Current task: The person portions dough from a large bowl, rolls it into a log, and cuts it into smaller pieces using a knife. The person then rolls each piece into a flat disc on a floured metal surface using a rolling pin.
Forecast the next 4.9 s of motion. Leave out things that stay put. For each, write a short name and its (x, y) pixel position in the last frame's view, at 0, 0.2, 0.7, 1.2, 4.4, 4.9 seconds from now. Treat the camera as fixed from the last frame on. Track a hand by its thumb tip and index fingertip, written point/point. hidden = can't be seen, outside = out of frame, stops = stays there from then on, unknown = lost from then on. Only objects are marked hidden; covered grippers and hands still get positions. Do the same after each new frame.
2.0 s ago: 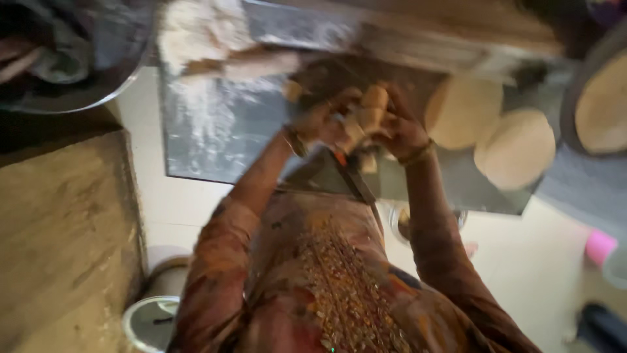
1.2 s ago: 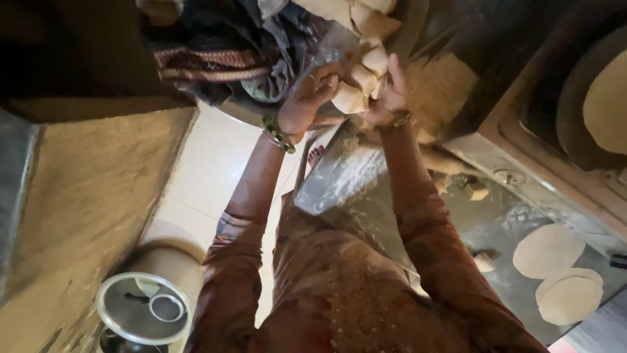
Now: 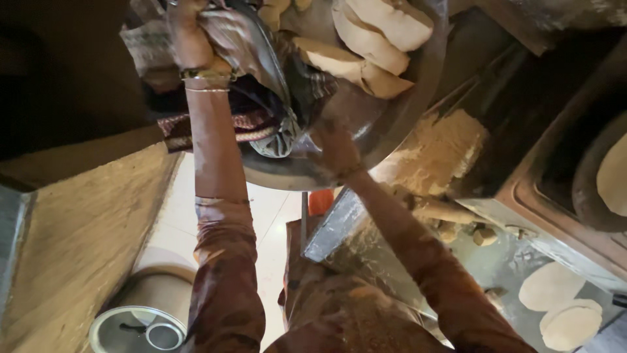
dark patterned cloth: (235, 78) (243, 78) (241, 76) (221, 161) (278, 106) (250, 152)
long piece of dough: (353, 70) (353, 70) (353, 70) (353, 70) (407, 110) (448, 200)
orange-handled knife: (442, 303) (442, 303) (442, 303) (442, 303) (442, 303) (462, 328)
pair of small dough pieces: (495, 297) (495, 297) (495, 297) (509, 292) hidden hidden
left hand: (199, 3)/(207, 3) (187, 9)/(189, 10) (212, 14)/(206, 0) (320, 154)/(296, 150) (393, 113)/(402, 101) unknown
right hand: (317, 127)/(318, 118) (322, 137)/(326, 127) (394, 200)/(397, 187) (493, 274)/(518, 273) (437, 223)/(439, 216) (447, 330)/(472, 327)

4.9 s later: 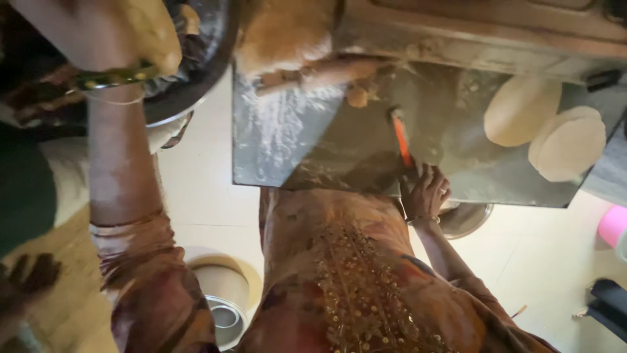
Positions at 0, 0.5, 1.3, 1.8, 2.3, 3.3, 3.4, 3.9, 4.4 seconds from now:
long piece of dough: (283, 7) (382, 94) (367, 156) (369, 161) (370, 149) (378, 149) (372, 151) (381, 166) (371, 137)
orange-handled knife: (408, 165) (453, 108) (473, 144) stops
right hand: (402, 178)/(424, 161) (444, 106)/(454, 91) (375, 107)/(372, 95) (390, 140)/(391, 123) (393, 157)/(405, 134) (374, 151)/(382, 130) (375, 147)/(382, 128) (399, 172)/(395, 145) (384, 126)/(388, 120)

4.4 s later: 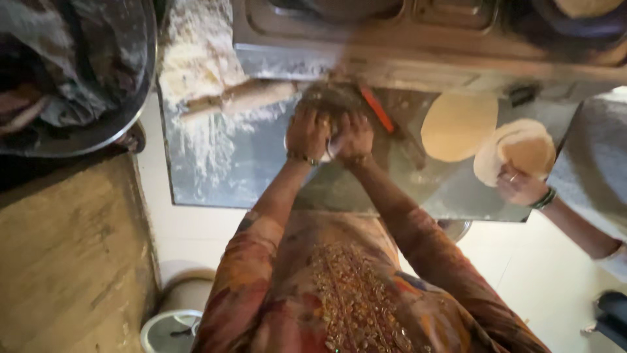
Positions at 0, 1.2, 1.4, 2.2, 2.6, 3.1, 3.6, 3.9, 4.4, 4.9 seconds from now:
long piece of dough: (329, 140) (327, 166) (327, 146) (329, 178) (331, 172) (343, 176) (347, 190) (337, 182) (339, 174) (331, 159)
left hand: (330, 125)/(327, 116) (307, 173)/(320, 149) (309, 165)/(293, 132) (323, 181)/(318, 175) (326, 193)/(307, 157) (336, 172)/(338, 162) (319, 204)/(330, 177) (329, 175)/(331, 161) (324, 184)/(326, 166) (328, 151)/(328, 140)
right hand: (336, 127)/(341, 122) (350, 171)/(344, 143) (347, 161)/(364, 134) (328, 176)/(332, 165) (348, 180)/(360, 155) (341, 173)/(345, 155) (365, 208)/(359, 180) (338, 181)/(340, 164) (350, 191)/(345, 160) (333, 153)/(338, 140)

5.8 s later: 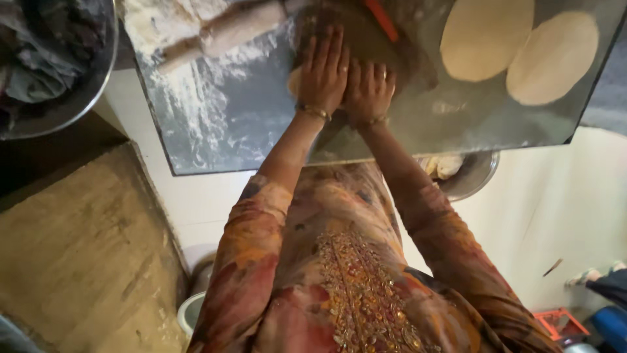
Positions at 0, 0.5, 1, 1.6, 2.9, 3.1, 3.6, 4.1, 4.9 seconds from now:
long piece of dough: (341, 86) (344, 112) (329, 61) (324, 95) (326, 117) (317, 151) (339, 78) (334, 132) (337, 132)
left hand: (346, 61)/(343, 39) (351, 120)/(341, 97) (343, 21)/outside (340, 77)/(341, 48) (334, 129)/(326, 95) (326, 170)/(321, 142) (354, 49)/(347, 20) (337, 140)/(338, 112) (324, 141)/(314, 108)
right hand: (345, 73)/(357, 52) (342, 122)/(349, 97) (333, 43)/(347, 5) (340, 80)/(350, 52) (335, 125)/(351, 92) (323, 169)/(333, 139) (352, 45)/(381, 5) (341, 130)/(350, 103) (357, 138)/(368, 112)

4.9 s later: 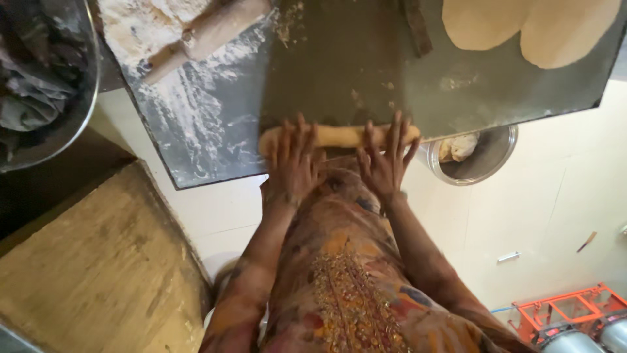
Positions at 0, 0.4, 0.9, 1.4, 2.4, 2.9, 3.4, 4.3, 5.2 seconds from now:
long piece of dough: (339, 137) (328, 76) (338, 136) (338, 123) (340, 137) (331, 78) (337, 112) (333, 89) (352, 137)
left hand: (326, 147)/(313, 115) (284, 29)/outside (309, 135)/(278, 109) (320, 138)/(295, 103) (342, 168)/(325, 139) (332, 58)/(304, 26) (337, 119)/(328, 88) (248, 59)/(206, 48) (339, 137)/(311, 96)
right hand: (361, 142)/(370, 114) (368, 39)/outside (368, 131)/(392, 98) (362, 128)/(377, 91) (340, 164)/(342, 133) (321, 59)/(327, 18) (326, 116)/(333, 84) (398, 46)/(423, 11) (374, 144)/(379, 103)

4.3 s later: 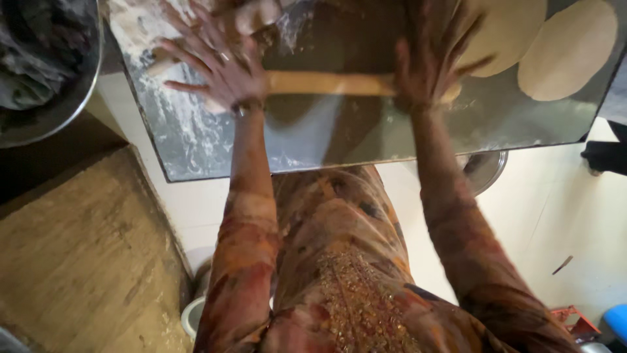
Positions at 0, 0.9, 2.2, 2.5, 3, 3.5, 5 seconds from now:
long piece of dough: (331, 83) (347, 133) (357, 109) (354, 105) (352, 63) (325, 105) (303, 84)
left hand: (248, 46)/(206, 31) (334, 132)/(308, 89) (282, 146)/(258, 119) (305, 127)/(287, 95) (338, 36)/outside (323, 106)/(311, 69) (285, 124)/(271, 107)
right hand: (398, 47)/(423, 15) (368, 142)/(375, 103) (400, 66)/(389, 52) (332, 110)/(330, 95) (398, 36)/(428, 5) (351, 105)/(362, 80) outside

